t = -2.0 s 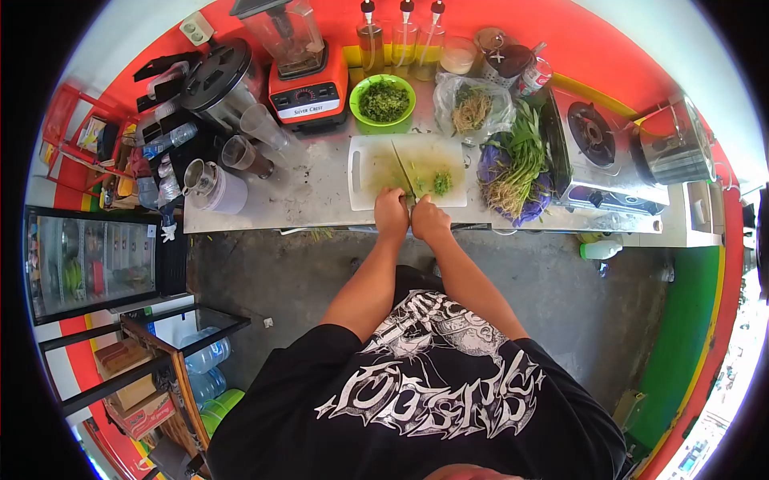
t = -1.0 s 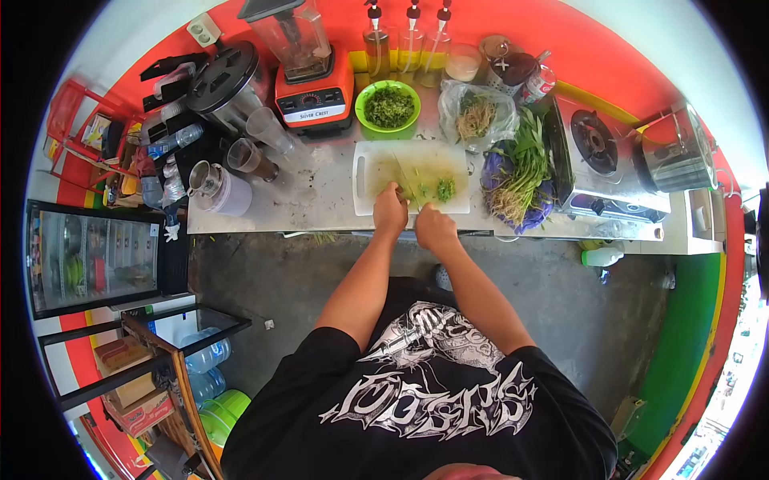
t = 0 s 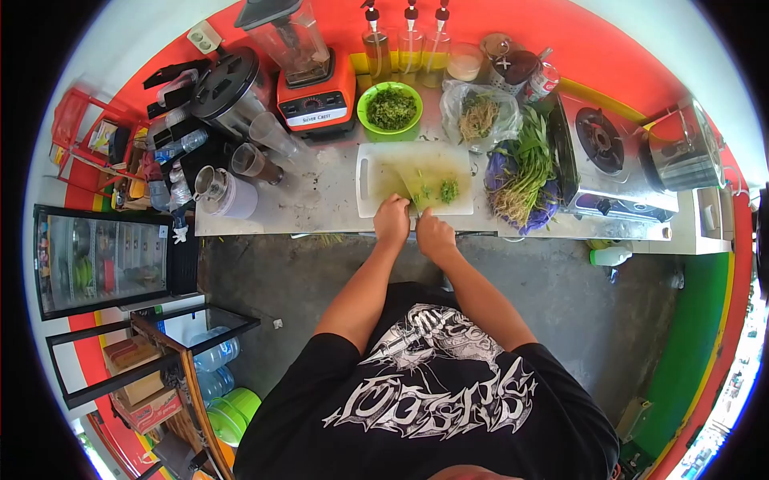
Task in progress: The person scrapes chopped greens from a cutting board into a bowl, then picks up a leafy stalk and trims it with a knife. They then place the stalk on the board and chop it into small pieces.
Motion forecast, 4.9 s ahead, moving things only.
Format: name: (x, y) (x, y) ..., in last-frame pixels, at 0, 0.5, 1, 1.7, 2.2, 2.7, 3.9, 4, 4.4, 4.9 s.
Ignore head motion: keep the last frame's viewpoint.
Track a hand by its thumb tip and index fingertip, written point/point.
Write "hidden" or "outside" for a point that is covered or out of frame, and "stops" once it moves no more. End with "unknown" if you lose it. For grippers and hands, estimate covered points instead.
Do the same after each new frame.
kitchen knife: (410, 187) (408, 185) (406, 187) (407, 189) (406, 191) (401, 188) (409, 194) (414, 195) (428, 195) (418, 197)
left hand: (405, 203)/(407, 202) (403, 201)/(405, 199) (406, 203)/(406, 201) (403, 207)/(403, 202) (401, 204)/(400, 201) (401, 204)/(401, 201) (396, 205)/(393, 198) (395, 203)/(391, 197) (412, 200)/(411, 196) (414, 202)/(414, 199)
right hand: (422, 225)/(430, 219) (418, 218)/(427, 211) (414, 218)/(426, 216) (415, 224)/(426, 223) (416, 226)/(424, 219) (409, 218)/(421, 217) (418, 224)/(430, 224) (423, 224)/(434, 224) (436, 225)/(446, 222) (425, 224)/(438, 223)

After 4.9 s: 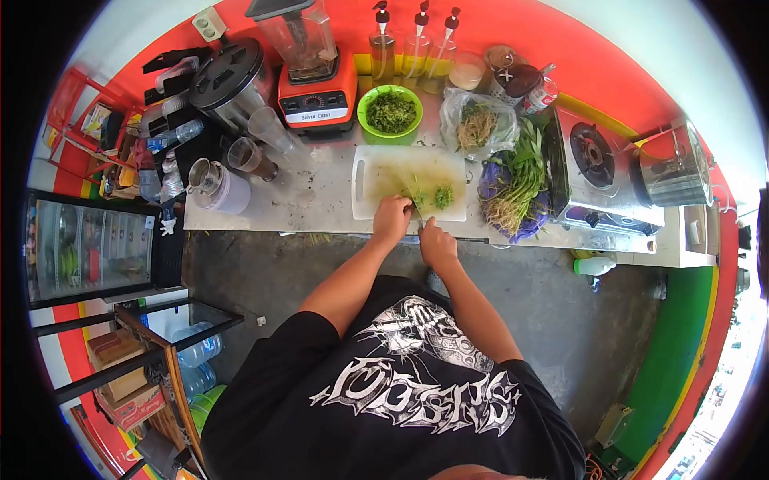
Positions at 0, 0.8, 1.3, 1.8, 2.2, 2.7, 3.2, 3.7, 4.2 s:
white cutting board: (410, 182) (409, 186) (409, 185) (405, 186) (375, 174) (351, 158) (361, 161) stops
kitchen knife: (413, 202) (419, 196) (433, 200) (474, 195) (454, 179) (400, 151) (402, 122) (400, 129) (402, 100)
pile of chopped greens: (442, 197) (442, 197) (447, 194) (449, 191) (424, 163) (389, 127) (393, 120) hidden hidden
left hand: (409, 207)/(409, 203) (360, 190)/(350, 183) (357, 187)/(346, 184) (361, 182)/(364, 190) (332, 202)/(334, 195) (333, 202)/(324, 193) (359, 205)/(346, 198) (356, 207)/(346, 199) (342, 197)/(343, 194)
right hand: (419, 229)/(432, 228) (422, 227)/(430, 228) (443, 227)/(450, 231) (469, 227)/(477, 237) (462, 208)/(474, 211) (434, 165)/(433, 156) (436, 127)/(430, 118) (432, 134)/(426, 125) (429, 117)/(427, 117)

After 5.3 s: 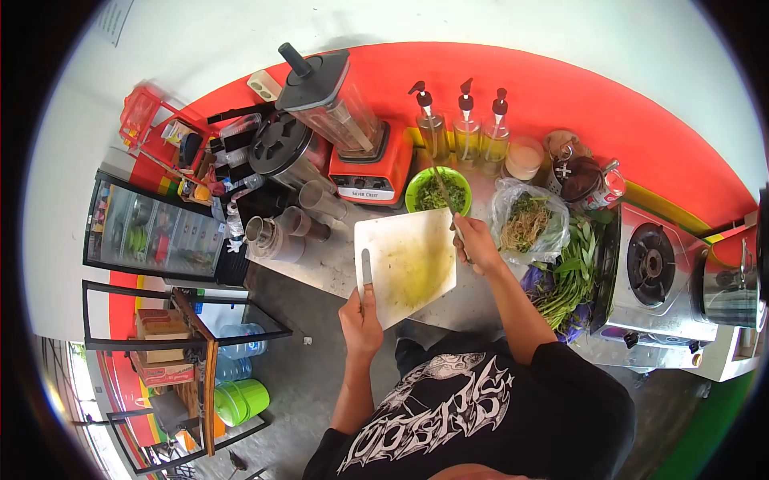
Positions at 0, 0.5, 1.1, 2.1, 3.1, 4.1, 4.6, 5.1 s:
white cutting board: (406, 263) (412, 248) (410, 246) (409, 252) (395, 248) (392, 260) (414, 280) (421, 281)
kitchen knife: (448, 200) (440, 184) (444, 205) (450, 190) (456, 231) (485, 250) (470, 293) (467, 303)
left hand: (367, 286)/(372, 299) (377, 275)/(380, 276) (371, 269)/(374, 279) (367, 273)/(373, 279) (360, 268)/(366, 276) (353, 279)/(357, 278) (370, 272)/(379, 275) (382, 282)/(378, 262)
right hand: (456, 213)/(451, 228) (451, 195)/(450, 217) (456, 230)/(454, 241) (464, 219)/(464, 218) (479, 264)/(476, 245) (486, 261)/(488, 244) (473, 319)/(484, 304) (441, 330)/(468, 311)

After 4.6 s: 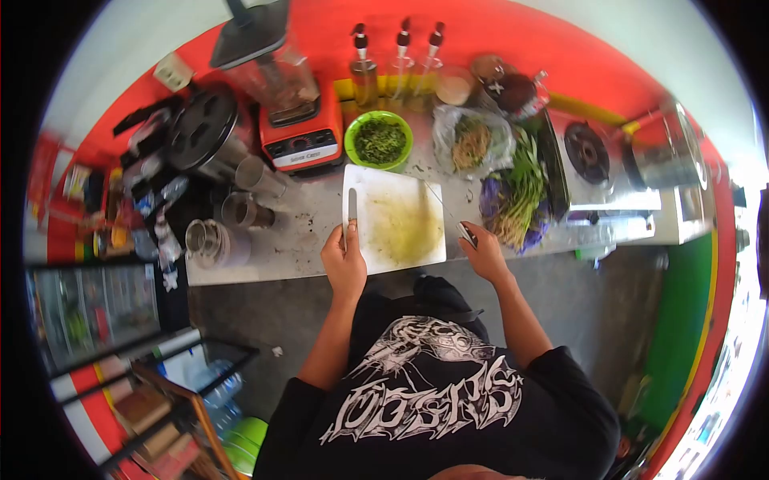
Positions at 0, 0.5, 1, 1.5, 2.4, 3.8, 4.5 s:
kitchen knife: (449, 215) (446, 228) (430, 206) stops
leafy green stalk: hidden hidden hidden hidden (523, 214) (508, 211) (381, 223)
left hand: (354, 223)/(362, 224) (357, 238)/(343, 221) (380, 264)/(365, 227) (382, 259)/(367, 223) (515, 215)/(512, 204) (510, 221)/(504, 215) (380, 231)/(377, 224)
right hand: (463, 237)/(466, 221) (432, 264)/(450, 235) (429, 258)/(448, 221) (440, 240)/(456, 205) (538, 212)/(531, 208) (513, 223)/(509, 228) (438, 231)/(444, 204)

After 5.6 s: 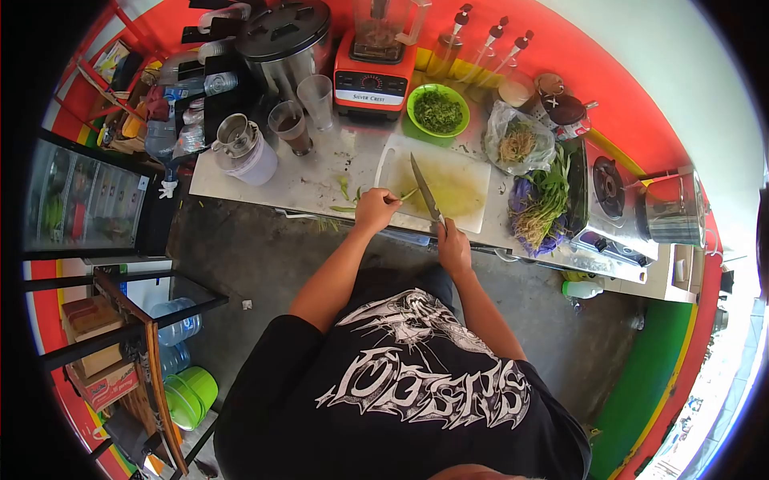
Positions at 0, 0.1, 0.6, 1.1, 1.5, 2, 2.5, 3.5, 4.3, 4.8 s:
kitchen knife: (427, 193) (427, 194) (427, 193) (419, 187) (417, 175) (487, 206) (555, 211) (601, 220) (452, 104) (482, 149)
leafy green stalk: (387, 200) (386, 201) (389, 202) (389, 200) (386, 197) (405, 188) (447, 173) (531, 120) (433, 143) (434, 191)
left hand: (399, 200)/(395, 198) (400, 200)/(395, 199) (399, 201)/(394, 200) (399, 201)/(394, 201) (398, 198)/(394, 196) (421, 193)/(423, 179) (458, 179)/(456, 174) (540, 120)/(539, 121) (444, 145)/(444, 138) (412, 182)/(421, 178)
right hand: (439, 222)/(445, 220) (439, 222)/(446, 220) (437, 217)/(448, 220) (423, 221)/(434, 221) (426, 204)/(435, 204) (491, 238)/(493, 241) (554, 245)/(553, 246) (585, 243)/(582, 244) (457, 138)/(453, 130) (462, 176)/(464, 163)

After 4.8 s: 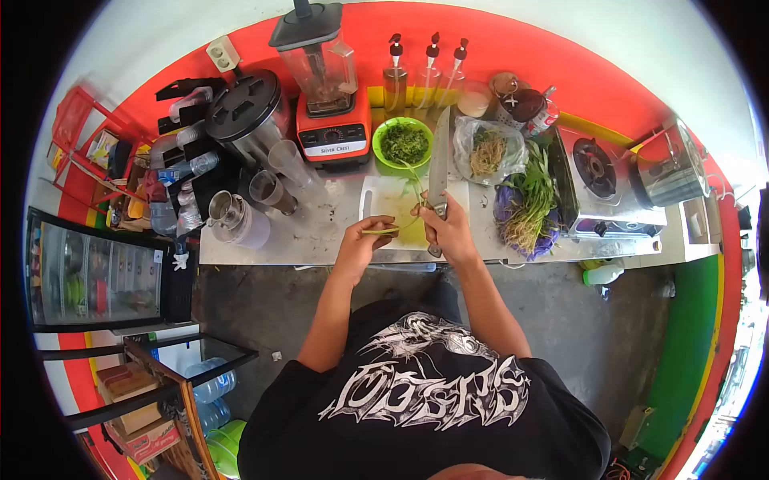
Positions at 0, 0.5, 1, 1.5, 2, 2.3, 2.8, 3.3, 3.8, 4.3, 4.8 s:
kitchen knife: (439, 174) (431, 180) (419, 197) (380, 219) (384, 199) (387, 201) (358, 211) (383, 213) (409, 222) (441, 222) (414, 202)
leafy green stalk: (402, 226) (408, 221) (389, 206) (397, 207) (395, 199) (391, 198) (376, 212) (342, 222) (321, 223) (389, 214) (416, 215)
small leafy sprig: hidden hidden hidden hidden hidden hidden hidden (378, 203) (382, 222) hidden hidden
left hand: (381, 222)/(390, 216) (405, 233)/(413, 233) (390, 221)/(394, 217) (389, 222)/(394, 216) (397, 226)/(398, 221) (397, 226)/(397, 221) (381, 229)/(381, 230) (348, 237)/(347, 231) (330, 242)/(336, 238) (395, 236)/(393, 231) (415, 236)/(414, 230)
right hand: (423, 206)/(423, 192) (416, 219)/(416, 208) (432, 229)/(426, 216) (406, 233)/(409, 211) (404, 223)/(396, 211) (404, 222)/(392, 212) (383, 229)/(385, 213) (389, 219)/(387, 218) (419, 229)/(414, 235) (461, 236)/(452, 226) (432, 225)/(418, 212)

